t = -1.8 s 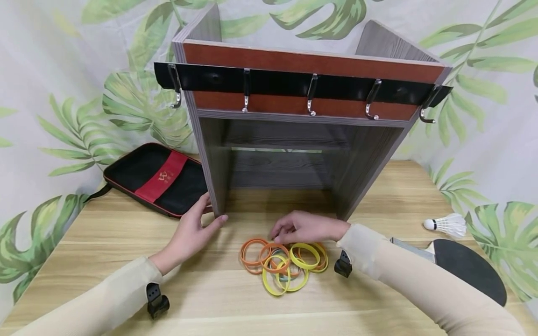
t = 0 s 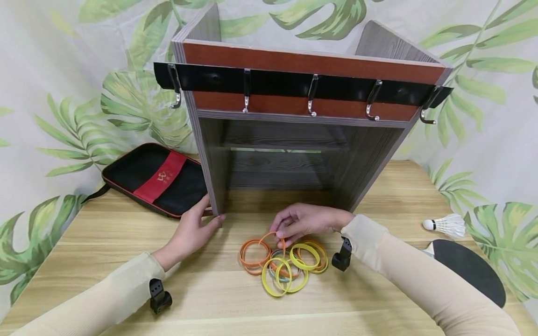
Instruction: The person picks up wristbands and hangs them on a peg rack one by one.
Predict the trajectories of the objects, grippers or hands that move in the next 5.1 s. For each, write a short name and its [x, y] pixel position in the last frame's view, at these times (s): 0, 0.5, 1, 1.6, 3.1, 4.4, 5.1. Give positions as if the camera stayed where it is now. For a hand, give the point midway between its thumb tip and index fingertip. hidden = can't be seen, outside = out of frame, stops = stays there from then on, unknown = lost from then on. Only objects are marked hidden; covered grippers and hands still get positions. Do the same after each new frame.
orange wristband: [272, 249] [244, 232] [215, 197] [178, 134] [181, 126] stops
yellow wristband: [276, 277] [276, 277] [276, 277] [276, 277] [276, 277] [277, 277] [274, 266]
right hand: [265, 235] [247, 221] [229, 189] [204, 143] [234, 212] [265, 260] [268, 249]

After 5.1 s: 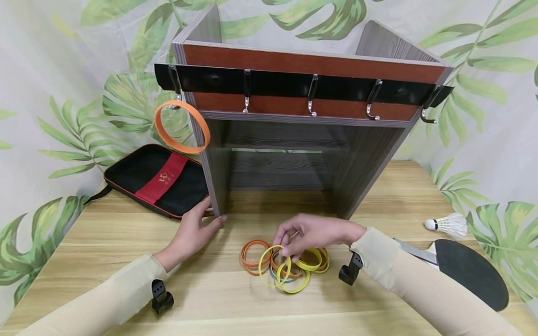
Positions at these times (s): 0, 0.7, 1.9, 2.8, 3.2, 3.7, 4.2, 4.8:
yellow wristband: [275, 266] [259, 201] [244, 128] stops
right hand: [269, 250] [263, 194] [255, 138] [267, 169] [289, 222] [297, 242] [298, 246] [299, 247]

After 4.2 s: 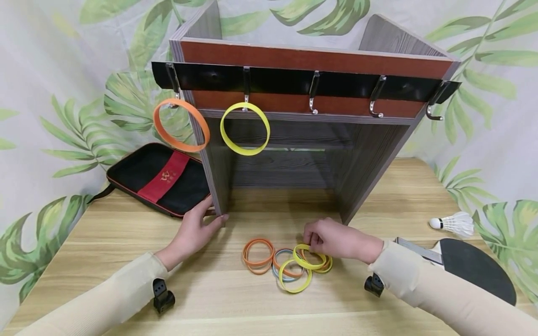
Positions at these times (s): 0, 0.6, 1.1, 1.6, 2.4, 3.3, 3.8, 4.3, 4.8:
yellow wristband: [309, 257] [309, 257] [309, 256] [299, 226] [308, 142] [306, 130] stops
right hand: [300, 245] [301, 246] [304, 244] [299, 218] [314, 149] [308, 150] [287, 207] [292, 256] [293, 262]

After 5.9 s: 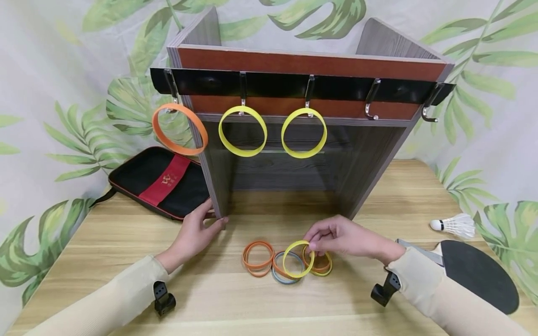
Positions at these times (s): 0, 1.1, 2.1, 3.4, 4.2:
yellow wristband: [298, 259] [357, 149] [360, 134] stops
right hand: [298, 245] [365, 153] [352, 153] [312, 249] [311, 245]

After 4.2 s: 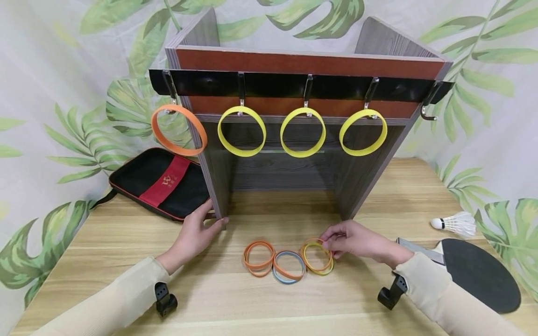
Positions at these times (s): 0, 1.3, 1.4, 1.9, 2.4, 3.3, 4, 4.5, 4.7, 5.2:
orange wristband: [317, 256] [360, 194] [374, 183] [425, 131] [412, 134] stops
right hand: [311, 244] [363, 193] [376, 184] [421, 141] [408, 146] [330, 209] [265, 238] [256, 244] [257, 242] [257, 237]

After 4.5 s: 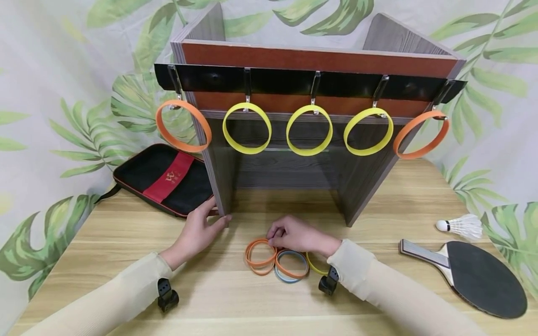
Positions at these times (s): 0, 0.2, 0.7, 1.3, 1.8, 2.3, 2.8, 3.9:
orange wristband: [261, 252] [261, 251] [261, 249] [251, 241] [208, 229] [192, 187] [176, 131] [182, 127]
right hand: [259, 242] [259, 240] [259, 236] [252, 231] [220, 219] [212, 188] [197, 148] [201, 156]

